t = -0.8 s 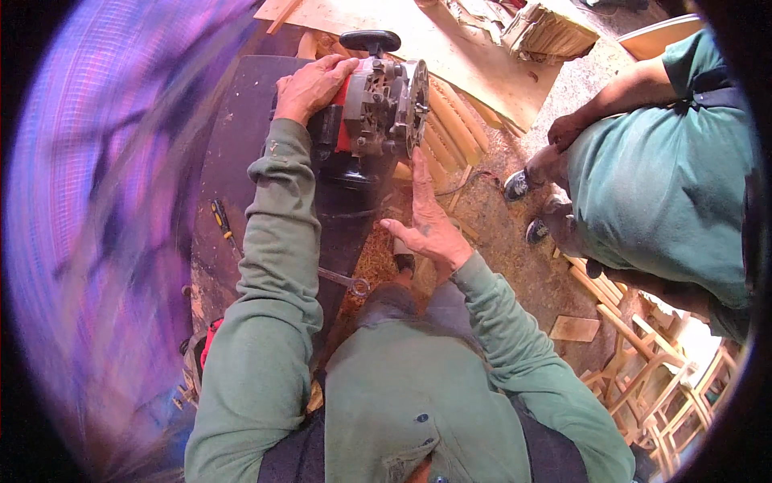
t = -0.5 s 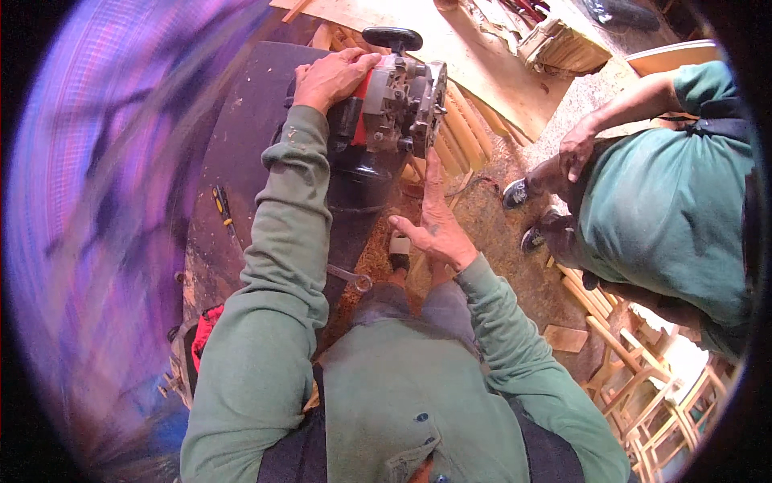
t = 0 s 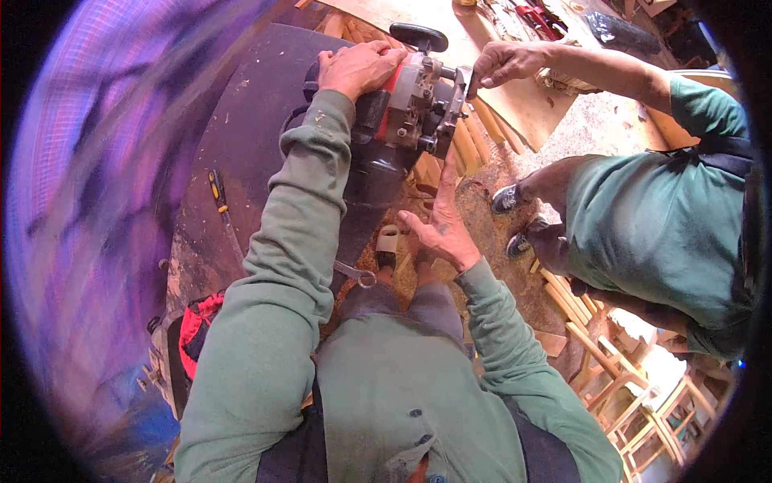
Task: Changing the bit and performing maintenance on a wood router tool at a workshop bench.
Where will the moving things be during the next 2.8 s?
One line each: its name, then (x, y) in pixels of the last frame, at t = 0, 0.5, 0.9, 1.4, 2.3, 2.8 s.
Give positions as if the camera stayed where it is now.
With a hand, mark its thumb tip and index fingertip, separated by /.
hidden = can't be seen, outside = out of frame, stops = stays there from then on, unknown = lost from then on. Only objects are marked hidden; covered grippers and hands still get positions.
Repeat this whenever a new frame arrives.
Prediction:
right hand: (403, 217)/(451, 154) (403, 213)/(455, 158) (400, 213)/(457, 160) (403, 209)/(458, 158) (404, 213)/(454, 153) (422, 245)/(432, 211)

